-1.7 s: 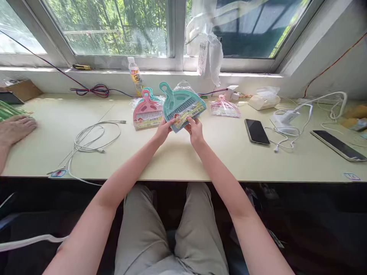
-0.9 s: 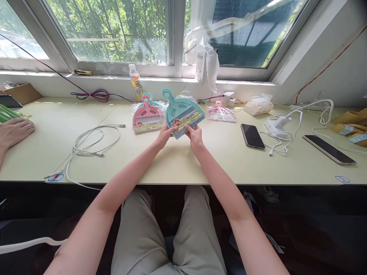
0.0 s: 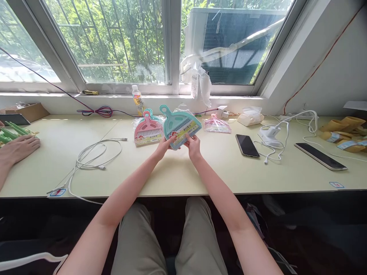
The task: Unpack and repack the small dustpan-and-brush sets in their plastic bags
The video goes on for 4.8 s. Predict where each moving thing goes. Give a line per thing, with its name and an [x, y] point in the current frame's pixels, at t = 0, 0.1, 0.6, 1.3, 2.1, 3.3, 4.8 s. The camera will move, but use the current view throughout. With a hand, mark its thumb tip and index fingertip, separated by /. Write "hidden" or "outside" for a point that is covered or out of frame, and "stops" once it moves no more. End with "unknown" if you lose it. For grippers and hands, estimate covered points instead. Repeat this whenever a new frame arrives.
bagged teal dustpan-and-brush set: [181, 128] [180, 129] [183, 127] [182, 127] [169, 128] [181, 132] [217, 125]
left hand: [178, 136]/[179, 135] [178, 137]/[178, 137] [178, 137]/[181, 135] [178, 137]/[176, 130] [161, 136]/[162, 132] unknown
right hand: [185, 133]/[187, 133] [185, 135]/[186, 134] [187, 132]/[188, 133] [186, 133]/[187, 133] [189, 135]/[187, 128] [192, 137]/[193, 131] [229, 130]/[231, 128]

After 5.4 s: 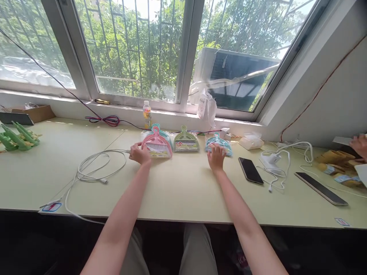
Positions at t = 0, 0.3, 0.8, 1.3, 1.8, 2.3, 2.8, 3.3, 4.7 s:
pink dustpan: [157, 145] [169, 139] [182, 148] [176, 146] [178, 145] [180, 148] [170, 144] [183, 150] [195, 148]
pink brush with white bristles: [157, 143] [169, 136] [181, 145] [174, 144] [177, 143] [178, 146] [169, 143] [181, 150] [193, 146]
colorful paper label strip: [158, 154] [170, 150] [185, 159] [181, 158] [186, 157] [187, 159] [207, 168] [224, 167] [224, 167]
clear plastic bag: [157, 147] [169, 140] [182, 149] [176, 148] [178, 146] [181, 148] [170, 143] [183, 150] [195, 148]
left hand: [144, 143]/[143, 144] [154, 139]/[154, 138] [172, 146]/[172, 145] [163, 141]/[162, 138] [169, 146]/[167, 141] [171, 149]/[170, 143] [162, 144]/[161, 139] [172, 147]/[173, 144] [188, 166]/[185, 169]
right hand: [209, 151]/[207, 146] [185, 151]/[188, 144] [191, 156]/[191, 147] [191, 156]/[184, 156] [185, 153]/[188, 152] [186, 154]/[191, 154] [205, 155]/[208, 155] [187, 153]/[189, 155] [200, 151]/[202, 152]

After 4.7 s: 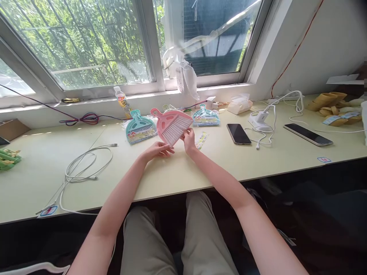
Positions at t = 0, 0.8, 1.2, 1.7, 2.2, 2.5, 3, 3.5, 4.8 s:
pink dustpan: [173, 126] [176, 126] [175, 130] [175, 130] [167, 130] [163, 134] [168, 134] [170, 127] [175, 138]
pink brush with white bristles: [173, 125] [175, 125] [175, 129] [175, 129] [167, 130] [163, 134] [168, 134] [170, 126] [174, 136]
clear plastic bag: [173, 126] [176, 126] [174, 130] [173, 130] [164, 129] [153, 130] [141, 136] [127, 133] [121, 146]
left hand: [171, 146]/[172, 149] [171, 144]/[171, 146] [172, 144]/[171, 145] [165, 139]/[165, 140] [149, 129]/[153, 131] [133, 127]/[135, 124] [133, 132]/[134, 135] [130, 126]/[127, 125] [164, 130]/[167, 134]
right hand: [183, 129]/[185, 129] [186, 129]/[188, 129] [187, 133]/[189, 130] [185, 133]/[189, 129] [177, 130]/[181, 128] [174, 132]/[174, 126] [180, 132]/[178, 125] [182, 127]/[182, 122] [169, 133]/[172, 132]

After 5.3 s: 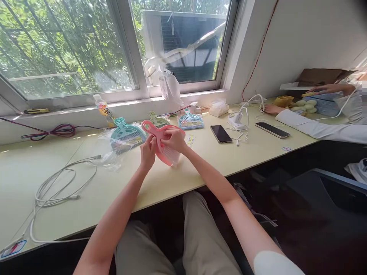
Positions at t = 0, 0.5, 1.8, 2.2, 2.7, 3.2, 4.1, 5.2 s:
pink dustpan: [167, 144] [141, 138] [163, 159] [173, 157] [171, 156] [171, 153] [172, 155] [172, 151]
pink brush with white bristles: [165, 142] [187, 127] [187, 144] [173, 157] [171, 155] [169, 151] [170, 155] [170, 151]
left hand: [155, 138]/[157, 143] [130, 132]/[133, 142] [150, 150]/[146, 158] [159, 149]/[158, 155] [150, 151]/[156, 149] [148, 149]/[155, 148] [154, 153]/[154, 154] [152, 153]/[157, 154]
right hand: [160, 140]/[163, 140] [179, 117]/[181, 124] [184, 136]/[186, 135] [168, 149]/[169, 149] [162, 151]/[163, 150] [162, 148]/[162, 150] [163, 152]/[164, 155] [167, 150]/[166, 154]

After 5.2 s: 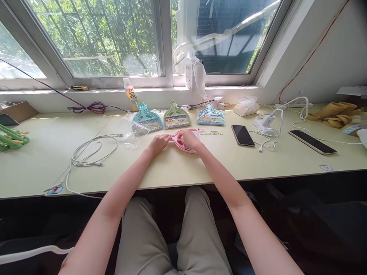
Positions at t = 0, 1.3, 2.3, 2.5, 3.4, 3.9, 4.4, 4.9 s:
pink dustpan: [186, 142] [162, 126] [160, 122] [165, 122] [170, 125] [167, 129] [171, 124] [166, 129]
pink brush with white bristles: [184, 141] [161, 125] [159, 121] [163, 120] [169, 122] [165, 126] [169, 122] [164, 128]
colorful paper label strip: [211, 133] [198, 131] [169, 126] [172, 128] [177, 126] [172, 130] [176, 125] [172, 131]
clear plastic bag: [131, 137] [131, 137] [131, 137] [131, 137] [131, 137] [126, 142] [138, 122] [144, 111]
left hand: [166, 140]/[171, 142] [155, 125]/[156, 121] [161, 131]/[156, 120] [163, 131]/[160, 120] unknown
right hand: [181, 140]/[180, 143] [188, 136]/[183, 132] [162, 140]/[160, 131] [173, 128]/[177, 124] [177, 128]/[177, 128] [174, 131]/[174, 131] [177, 128]/[177, 127] [173, 132]/[174, 132]

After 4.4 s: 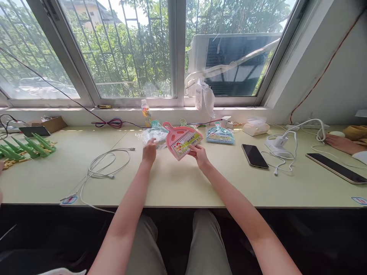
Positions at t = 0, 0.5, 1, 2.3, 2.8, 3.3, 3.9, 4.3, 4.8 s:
pink brush with white bristles: [181, 139] [176, 145] [184, 137] [182, 139] [180, 141] [177, 143] [183, 141] stops
colorful paper label strip: [188, 143] [183, 148] [189, 143] [190, 145] [187, 146] [185, 149] [189, 146] stops
clear plastic bag: [153, 138] [159, 129] [164, 128] [178, 136] [178, 139] [178, 143] [184, 144] stops
left hand: [157, 146]/[160, 145] [157, 144]/[160, 132] [166, 142]/[159, 131] [177, 144]/[179, 142] [177, 145]/[177, 142] [176, 146]/[176, 143] [180, 145]/[180, 139] [180, 148]/[163, 136] [181, 151]/[185, 144]

